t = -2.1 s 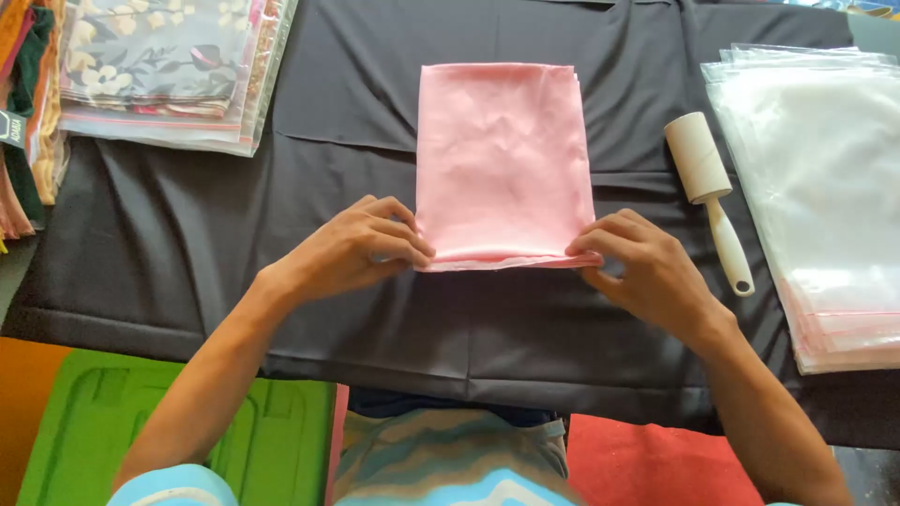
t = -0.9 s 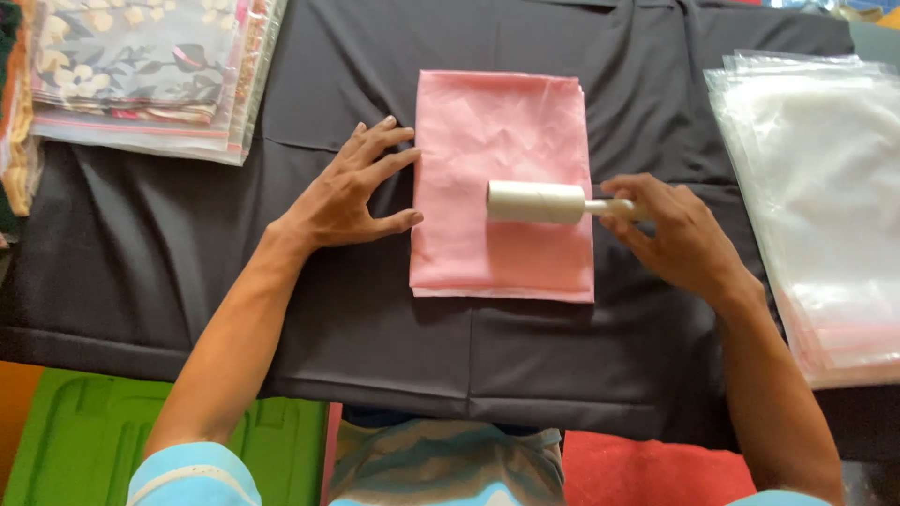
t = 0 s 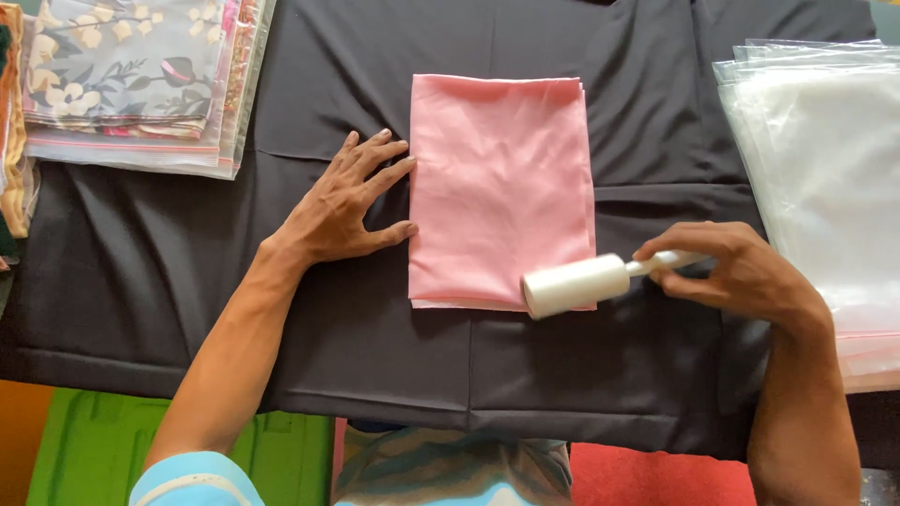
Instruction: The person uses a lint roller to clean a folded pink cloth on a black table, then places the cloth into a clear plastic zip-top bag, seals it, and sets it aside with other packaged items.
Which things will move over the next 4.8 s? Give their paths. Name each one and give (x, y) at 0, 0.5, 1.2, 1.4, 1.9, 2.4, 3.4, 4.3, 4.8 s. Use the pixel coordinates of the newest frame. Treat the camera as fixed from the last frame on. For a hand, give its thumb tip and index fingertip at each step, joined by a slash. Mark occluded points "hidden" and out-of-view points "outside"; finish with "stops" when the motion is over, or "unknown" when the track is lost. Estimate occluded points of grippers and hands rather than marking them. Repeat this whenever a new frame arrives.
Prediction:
white lint roller: (619, 273) (585, 240) (560, 274) (555, 228) (538, 240) (521, 253) (504, 281) (570, 203) (557, 211)
left hand: (413, 227)/(414, 159) (415, 229)/(416, 158) (414, 229)/(416, 153) (417, 231)/(421, 158) (416, 228)/(423, 166) (415, 220)/(424, 166) (404, 209)/(423, 166) (417, 253)/(423, 166) (416, 253)/(422, 166)
right hand: (660, 277)/(641, 262) (629, 256)/(610, 232) (604, 280)/(587, 260) (597, 250)/(586, 226) (583, 259)/(567, 237) (569, 272)/(550, 251) (556, 291)/(534, 271) (601, 233)/(597, 207) (609, 242)/(589, 211)

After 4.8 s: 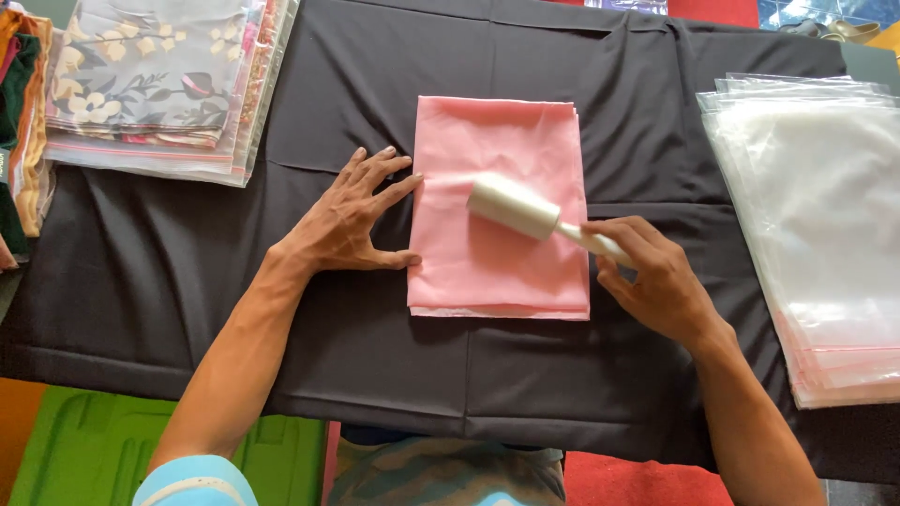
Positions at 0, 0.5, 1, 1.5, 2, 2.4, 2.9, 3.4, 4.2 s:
white lint roller: (551, 224) (566, 212) (615, 166) (600, 151) (581, 141) (550, 158) (532, 159) (510, 154) (506, 122)
right hand: (600, 255)/(581, 225) (611, 249)/(595, 224) (640, 219)/(637, 187) (637, 198)/(624, 162) (621, 178)/(610, 150) (596, 185)/(582, 160) (574, 172)/(561, 153) (556, 169)/(538, 148) (544, 151)/(531, 127)

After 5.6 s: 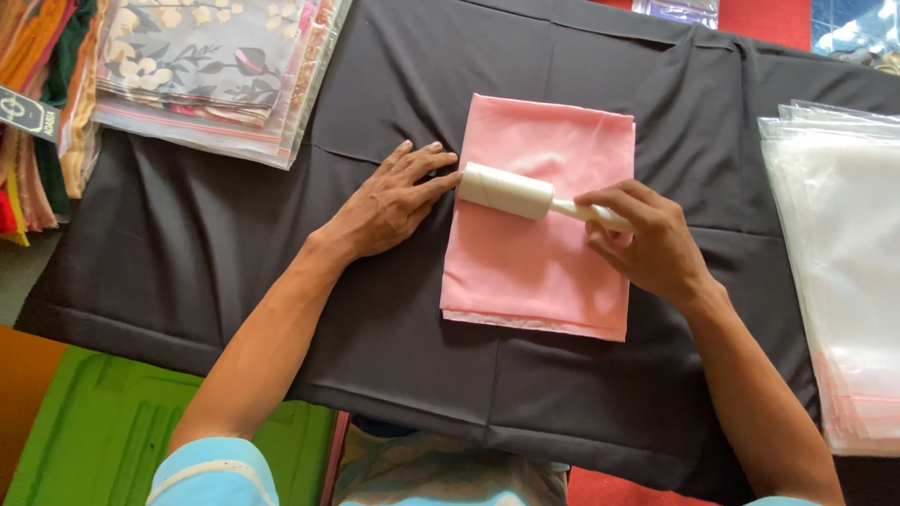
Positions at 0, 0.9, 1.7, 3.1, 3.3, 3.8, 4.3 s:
white lint roller: (546, 202) (547, 236) (573, 262) (653, 312) (681, 319) (661, 321) (650, 249)
left hand: (438, 197)/(464, 173) (438, 197)/(467, 175) (457, 221)/(469, 169) (457, 254)/(469, 169) (458, 256)/(470, 170) (457, 266)/(469, 169) (459, 284)/(472, 172)
right hand: (592, 223)/(578, 201) (576, 255)/(572, 234) (606, 277)/(599, 256) (688, 324)/(663, 303) (710, 329)/(686, 313) (692, 329)/(674, 316) (685, 267)/(672, 251)

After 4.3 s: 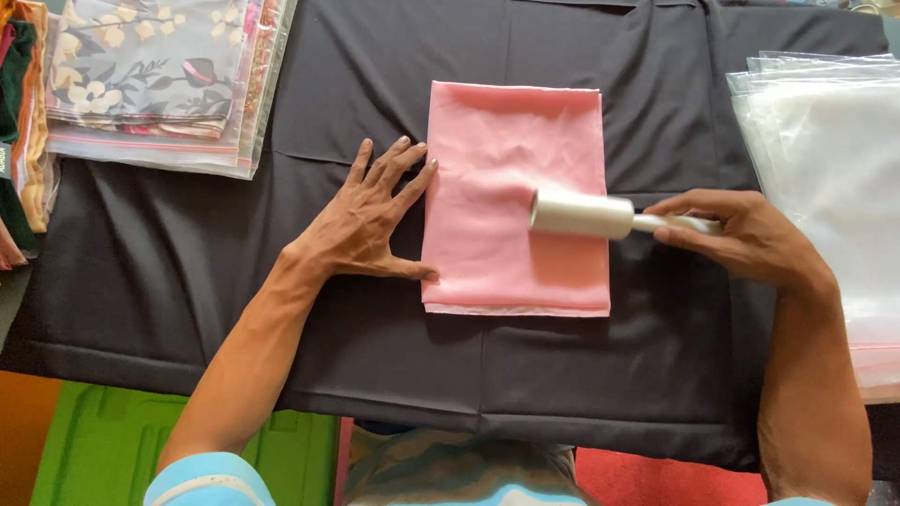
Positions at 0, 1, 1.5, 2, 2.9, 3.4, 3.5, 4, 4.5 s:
white lint roller: (626, 221) (634, 157) (632, 153) (629, 198) (647, 132) (608, 152) (623, 139) (599, 149) (577, 150)
right hand: (661, 235)/(647, 220) (666, 196)/(662, 170) (666, 193)/(666, 166) (663, 219)/(659, 201) (679, 183)/(679, 153) (645, 192)/(640, 167) (657, 186)/(654, 157) (638, 190)/(631, 163) (614, 184)/(604, 161)

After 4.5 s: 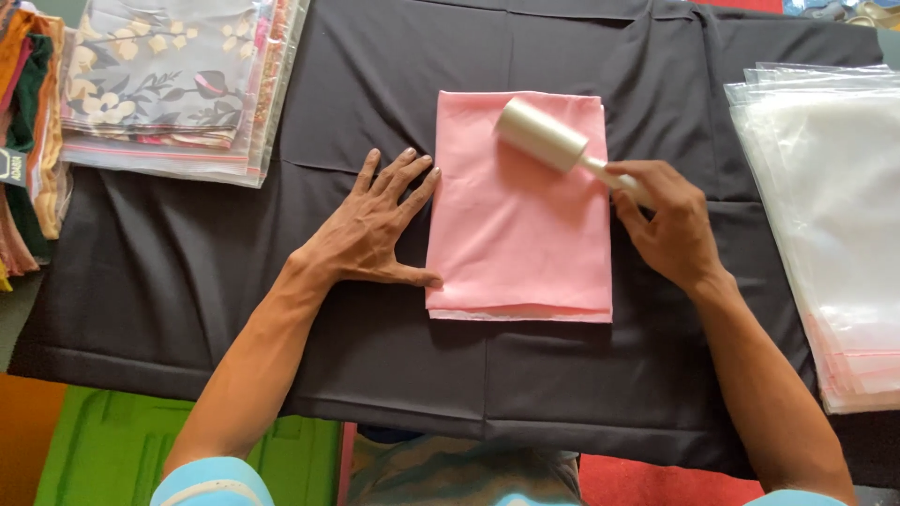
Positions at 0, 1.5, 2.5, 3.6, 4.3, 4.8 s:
white lint roller: (578, 157) (504, 144) (513, 207) (560, 229) (609, 282) (633, 280)
left hand: (441, 290)/(442, 173) (442, 290)/(441, 171) (411, 197)/(436, 168) stops
right hand: (615, 191)/(604, 168) (555, 172)/(538, 149) (565, 235)/(542, 208) (615, 256)/(592, 229) (660, 287)/(637, 270) (690, 287)/(661, 270)

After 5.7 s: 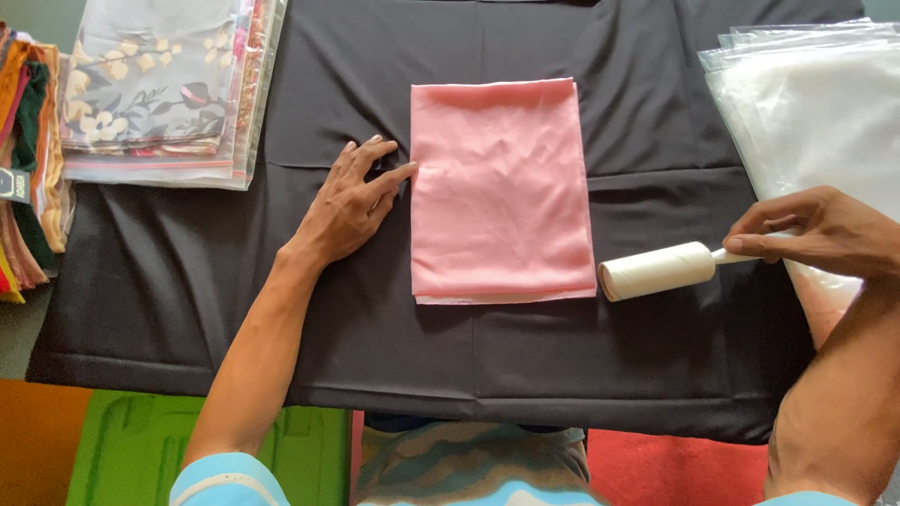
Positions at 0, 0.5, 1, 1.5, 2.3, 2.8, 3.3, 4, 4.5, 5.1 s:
folded pink cloth: (499, 191) (499, 191) (499, 191) (500, 184) (489, 225) stops
white lint roller: (703, 260) (702, 277) (675, 259) stops
clear plastic zip-top bag: hidden hidden hidden hidden (837, 181) (842, 187) (524, 77) (491, 39) (499, 41) (515, 46)
left hand: (387, 189)/(413, 167) (422, 253)/(390, 243) (433, 272)/(427, 254) (433, 228)/(446, 219) (425, 266)/(441, 246) (421, 243)/(436, 236) (436, 148)/(470, 168) (436, 105)/(409, 46) (433, 96)/(438, 102) (472, 120)/(478, 106)
right hand: (732, 247)/(730, 256) (716, 275)/(707, 266) (593, 294)/(597, 272) (564, 287)/(580, 279) (739, 163)/(756, 154) (788, 172)/(799, 173) (564, 94)/(551, 69) (550, 126)/(550, 125) (547, 128)/(540, 123) (548, 146)/(532, 88)

